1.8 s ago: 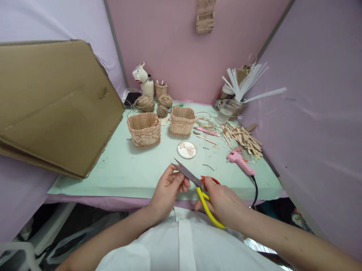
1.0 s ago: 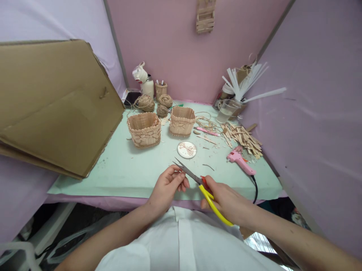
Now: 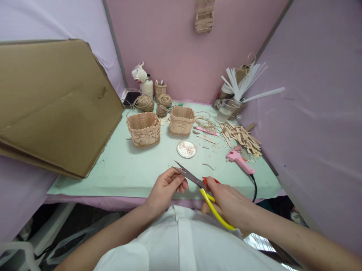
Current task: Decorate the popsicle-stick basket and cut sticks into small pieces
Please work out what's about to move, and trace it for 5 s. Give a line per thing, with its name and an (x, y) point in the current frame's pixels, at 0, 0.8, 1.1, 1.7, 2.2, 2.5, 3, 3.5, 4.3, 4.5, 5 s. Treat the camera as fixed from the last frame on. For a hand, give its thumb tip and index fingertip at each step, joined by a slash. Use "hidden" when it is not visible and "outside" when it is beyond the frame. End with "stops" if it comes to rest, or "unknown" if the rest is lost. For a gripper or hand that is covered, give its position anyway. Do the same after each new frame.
yellow and red handled scissors: (202, 185) (203, 185) (203, 186) (203, 186) (204, 188) (205, 188) (204, 183) (204, 184) (209, 177) (207, 179) (204, 183)
left hand: (184, 175)/(186, 176) (183, 177)/(184, 179) (183, 179)/(184, 178) (183, 180)/(184, 179) (184, 180)/(185, 181) (184, 179)/(185, 183) (183, 174)/(183, 175) stops
right hand: (205, 202)/(208, 195) (206, 200)/(211, 195) (208, 201)/(211, 194) (206, 203)/(210, 194) (205, 204)/(210, 195) (208, 200)/(213, 201) (208, 197)/(213, 194) (206, 199)/(209, 188) (210, 188)/(216, 193) (209, 192)/(216, 193) (206, 198)/(210, 187)

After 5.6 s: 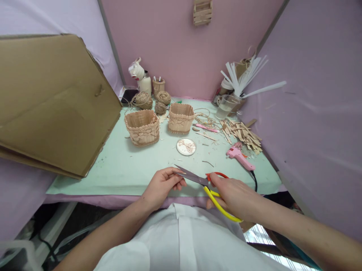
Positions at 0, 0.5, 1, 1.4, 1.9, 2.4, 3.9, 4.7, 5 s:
yellow and red handled scissors: (205, 183) (206, 181) (202, 178) (202, 178) (202, 179) (203, 180) (201, 179) (203, 166) (199, 176)
small popsicle stick piece: (181, 175) (183, 175) (176, 168) (177, 168) (177, 168) (179, 170) (176, 167) (179, 166) (181, 165)
left hand: (183, 176)/(185, 175) (184, 175)/(184, 179) (180, 168)/(180, 168) (181, 170)/(181, 169) (181, 171)/(182, 170) (182, 171)/(183, 176) (181, 169)/(183, 170) (182, 166)/(182, 169) (181, 166)/(181, 168)
right hand: (207, 196)/(211, 188) (210, 189)/(215, 189) (206, 189)/(209, 185) (200, 194)/(206, 182) (202, 193)/(208, 185) (205, 190)/(210, 188) (201, 192)/(207, 188) (200, 177)/(209, 182) (197, 190)/(202, 184)

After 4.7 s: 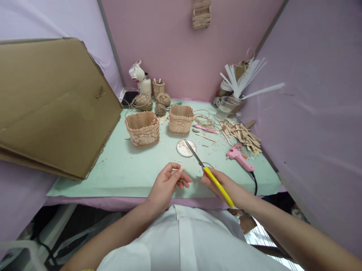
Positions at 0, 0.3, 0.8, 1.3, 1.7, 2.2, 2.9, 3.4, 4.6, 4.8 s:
yellow and red handled scissors: (204, 167) (199, 177) (195, 177) (195, 177) (196, 179) (202, 173) (200, 171) (203, 177) (203, 179) (206, 174)
left hand: (183, 168)/(182, 171) (182, 167)/(182, 169) (178, 164)/(178, 164) (179, 166)/(180, 165) (179, 167)/(180, 166) (183, 169)/(182, 164) (180, 167)/(181, 166) stops
right hand: (200, 179)/(209, 183) (198, 192)/(203, 186) (193, 188)/(200, 182) (193, 189)/(200, 182) (194, 190)/(199, 182) (200, 184)/(208, 187) (199, 183)/(205, 177) (202, 189)/(208, 176) (205, 189)/(209, 183) (207, 182)/(211, 182)

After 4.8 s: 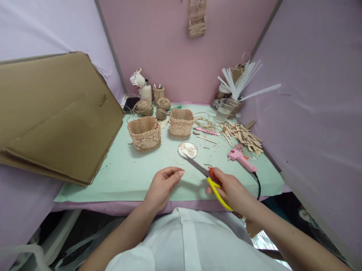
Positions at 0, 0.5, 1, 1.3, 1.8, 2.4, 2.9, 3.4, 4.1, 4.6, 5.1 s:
yellow and red handled scissors: (208, 175) (206, 156) (212, 146) (206, 155) (210, 164) (212, 158) (210, 163) (202, 182) (202, 183) (204, 187) (205, 186)
small popsicle stick piece: (182, 172) (189, 173) (192, 170) (189, 169) (186, 168) (195, 183) (190, 182) (183, 171) (182, 172) (184, 176) (183, 175)
left hand: (184, 172)/(184, 171) (189, 172)/(191, 174) (193, 172)/(194, 174) (191, 170)/(191, 169) (189, 169)/(189, 169) (196, 179)/(196, 186) (193, 178)/(192, 181) (186, 175)/(186, 172) (186, 176)/(187, 173) (186, 180)/(188, 178) (185, 180)/(187, 176)
right hand: (210, 184)/(213, 183) (191, 170)/(200, 166) (196, 161)/(203, 160) (197, 167)/(205, 169) (204, 177)/(211, 176) (198, 177)/(206, 172) (201, 177)/(210, 176) (200, 198)/(208, 186) (200, 194)/(209, 191) (202, 198)/(210, 192) (202, 201)/(211, 192)

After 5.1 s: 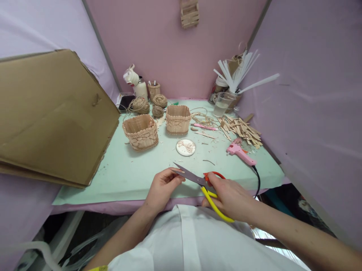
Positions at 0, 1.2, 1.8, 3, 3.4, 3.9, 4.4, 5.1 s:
yellow and red handled scissors: (203, 183) (202, 182) (204, 184) (205, 182) (205, 183) (206, 184) (207, 170) (205, 163)
small popsicle stick piece: (180, 173) (176, 174) (178, 176) (179, 176) (179, 177) (179, 179) (181, 171) (178, 158)
left hand: (183, 178)/(184, 174) (180, 178)/(181, 177) (182, 181)/(183, 179) (182, 179)/(183, 177) (182, 180)/(184, 179) (184, 183)/(185, 181) (183, 173)/(183, 171) (181, 159)/(181, 158)
right hand: (200, 197)/(210, 189) (205, 197)/(208, 188) (208, 198)/(209, 190) (208, 197)/(214, 190) (208, 197)/(214, 190) (211, 194)/(215, 192) (207, 180)/(215, 184) (205, 171)/(210, 179)

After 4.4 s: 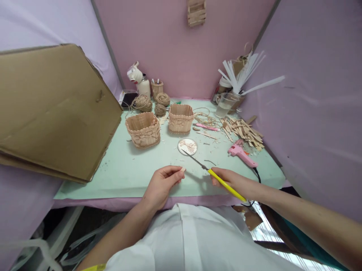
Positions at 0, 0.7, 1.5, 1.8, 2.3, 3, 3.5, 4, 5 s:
yellow and red handled scissors: (209, 170) (207, 163) (213, 154) (212, 146) (208, 147) (199, 172) (200, 174) (206, 167) (208, 163)
small popsicle stick piece: (183, 170) (181, 157) (187, 161) (191, 164) (189, 165) (182, 162) (183, 164) (186, 164) (194, 148)
left hand: (185, 172)/(185, 170) (184, 158)/(184, 157) (188, 163)/(189, 162) (191, 166)/(193, 167) (189, 165)/(191, 167) (185, 164)/(185, 163) (186, 166)/(186, 165) (187, 164)/(186, 162) (197, 148)/(195, 150)
right hand: (209, 180)/(217, 184) (208, 171)/(212, 179) (208, 166)/(215, 170) (194, 162)/(202, 160) (195, 160)/(201, 161) (196, 183)/(204, 179) (198, 184)/(207, 182) (203, 175)/(212, 181) (207, 173)/(216, 180)

